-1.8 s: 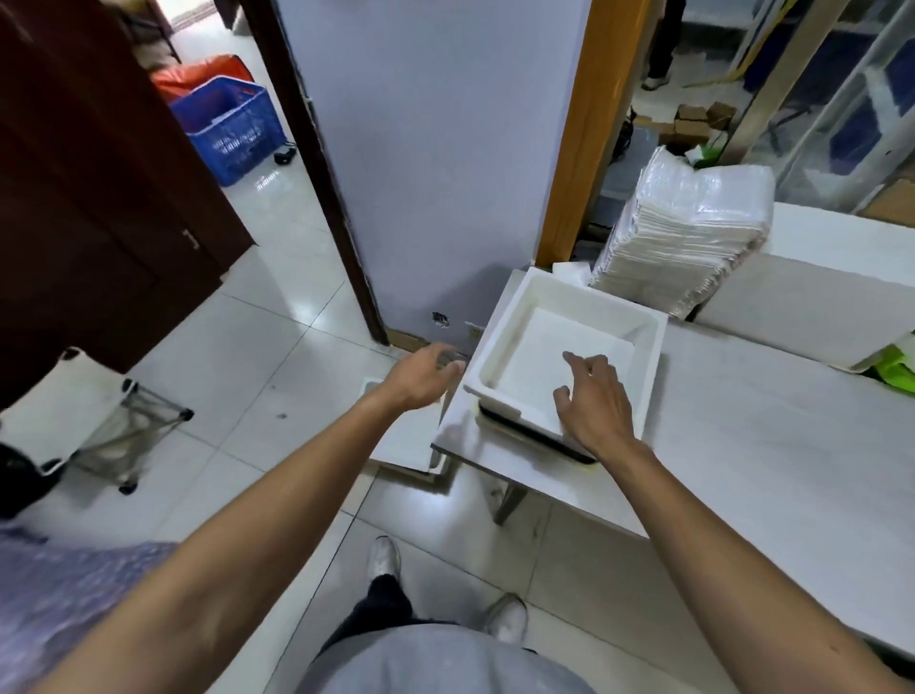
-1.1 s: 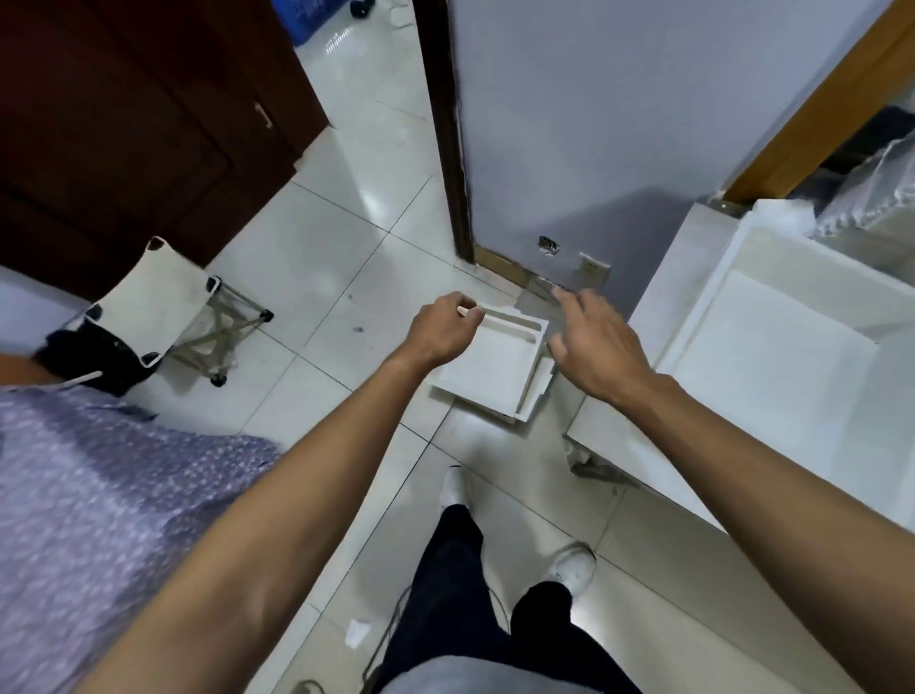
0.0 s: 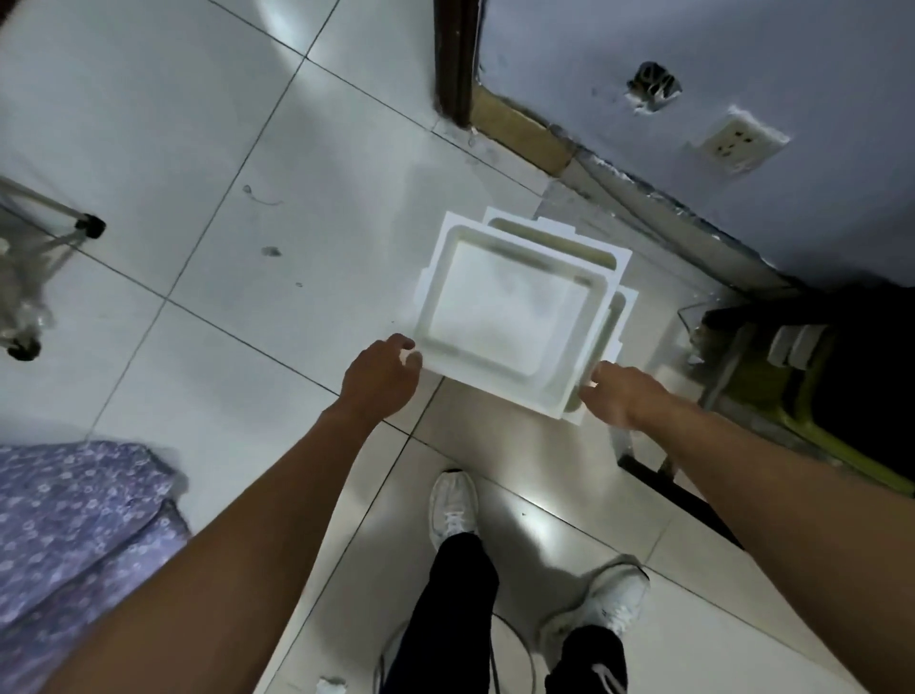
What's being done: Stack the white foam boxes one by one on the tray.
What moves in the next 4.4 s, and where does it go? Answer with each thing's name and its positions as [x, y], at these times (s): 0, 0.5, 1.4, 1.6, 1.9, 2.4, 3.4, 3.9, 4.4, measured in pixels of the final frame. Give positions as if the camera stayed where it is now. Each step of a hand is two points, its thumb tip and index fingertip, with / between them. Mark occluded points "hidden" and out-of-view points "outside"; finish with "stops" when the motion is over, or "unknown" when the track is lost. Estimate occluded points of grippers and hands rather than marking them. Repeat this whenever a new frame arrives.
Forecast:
white foam box: [508, 315] [517, 322] [514, 292] [530, 256] [557, 155] hidden hidden hidden hidden
left hand: [416, 354]/[411, 348] [424, 355]/[414, 332] [375, 308]/[377, 289] [362, 259]/[363, 231] [297, 159]/[309, 115] unknown
right hand: [584, 388]/[596, 379] [564, 379]/[568, 388] [602, 347]/[603, 370] [647, 322]/[644, 349] [864, 242]/[834, 289] unknown

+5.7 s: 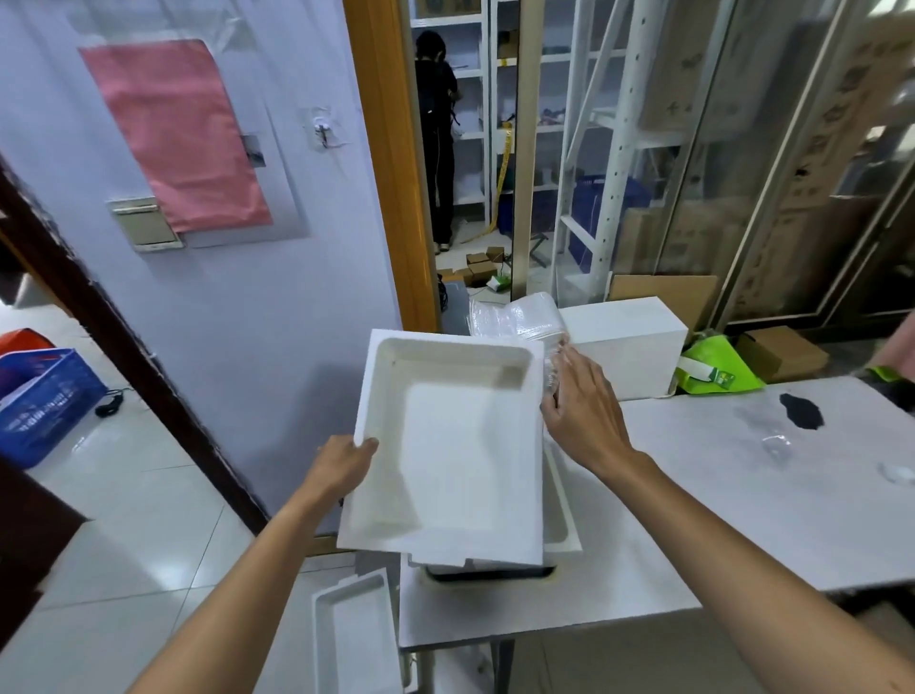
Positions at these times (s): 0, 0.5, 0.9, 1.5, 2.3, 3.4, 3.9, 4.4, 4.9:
white foam box: [450, 444] [463, 447] [492, 466] [486, 469] [487, 480] [487, 487] [488, 487] [491, 488] [501, 492]
left hand: [372, 439]/[370, 463] [391, 455]/[382, 475] [412, 488]/[416, 492] [416, 490]/[406, 482] [426, 517]/[410, 485] [420, 541]/[412, 509] [418, 539]/[403, 504] [414, 538]/[406, 516] [360, 529]/[365, 534]
right hand: [552, 396]/[559, 359] [555, 469]/[555, 449] [575, 481]/[569, 474] [569, 481]/[568, 471] [569, 504]/[568, 479] [568, 522]/[569, 493] [571, 525]/[570, 494] [570, 524]/[568, 492] [488, 519]/[488, 492]

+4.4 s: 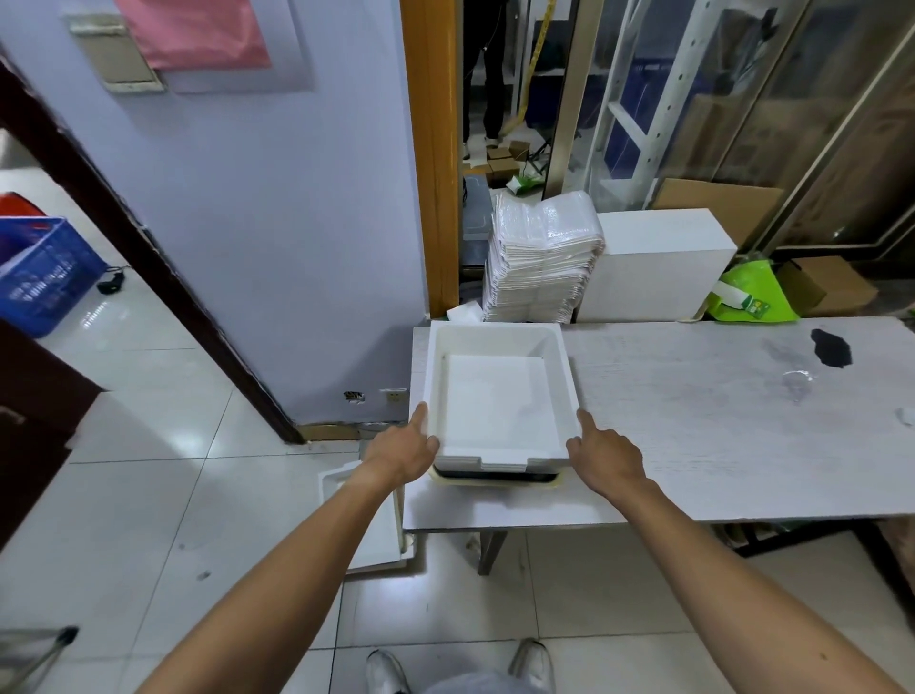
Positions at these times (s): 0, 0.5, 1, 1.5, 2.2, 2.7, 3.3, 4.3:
white foam box: [500, 396] [496, 421] stops
white foam box: [366, 525] [366, 525] [366, 525] [366, 525] [366, 525] [366, 508] [358, 506] [261, 417]
left hand: [425, 436]/[417, 415] [372, 423]/[376, 428] [285, 466]/[291, 471] [261, 511]/[271, 510] [312, 551]/[315, 546] [328, 558]/[326, 550] [315, 538]/[312, 544] [192, 471]/[199, 486]
right hand: [583, 438]/[584, 408] [502, 426]/[504, 401] [373, 444]/[372, 424] [317, 505]/[325, 494] [374, 541]/[383, 537] [388, 532]/[399, 525] [396, 517]/[402, 509] [336, 395]/[343, 387]

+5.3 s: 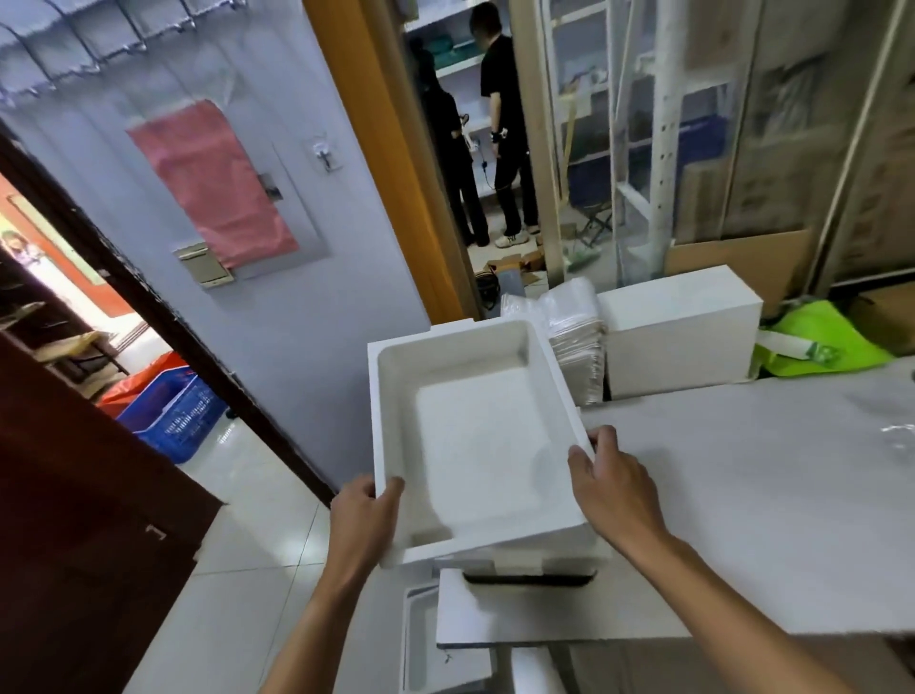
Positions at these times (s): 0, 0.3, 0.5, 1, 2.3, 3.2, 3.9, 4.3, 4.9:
white foam box: [479, 436] [491, 426] [480, 429] [481, 424] [456, 433] [448, 393] [491, 459] [497, 482] [503, 477]
left hand: [395, 483]/[381, 510] [402, 463]/[391, 490] [397, 458]/[388, 467] [394, 450]/[395, 440] [396, 400]/[384, 344] [360, 406]/[364, 420] [414, 486]/[411, 478] [429, 493]/[424, 496] [461, 498]/[442, 491]
right hand: [576, 446]/[582, 447] [587, 452]/[601, 455] [580, 456]/[594, 462] [584, 448]/[598, 440] [509, 360]/[482, 356] [519, 421]/[551, 390] [580, 471]/[590, 451] [576, 481]/[587, 465] [576, 498]/[604, 475]

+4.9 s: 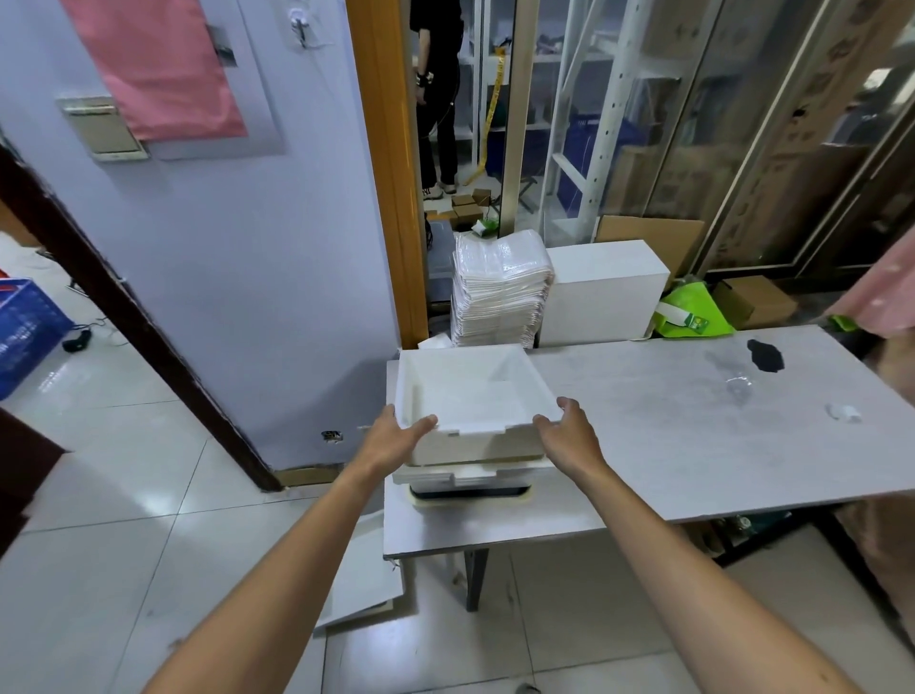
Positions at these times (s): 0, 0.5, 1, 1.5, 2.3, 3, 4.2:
white foam box: [473, 398] [471, 407] [469, 411] [468, 410] [470, 419] stops
left hand: [437, 414]/[405, 413] [426, 441]/[396, 420] [424, 456]/[395, 429] [415, 453]/[394, 416] [387, 446]/[385, 444] [267, 483]/[279, 486] [293, 599]/[293, 603]
right hand: [541, 415]/[560, 398] [535, 445]/[553, 430] [536, 453]/[550, 428] [531, 447]/[541, 413] [501, 445]/[513, 409] [342, 462]/[347, 424] [372, 573]/[389, 564]

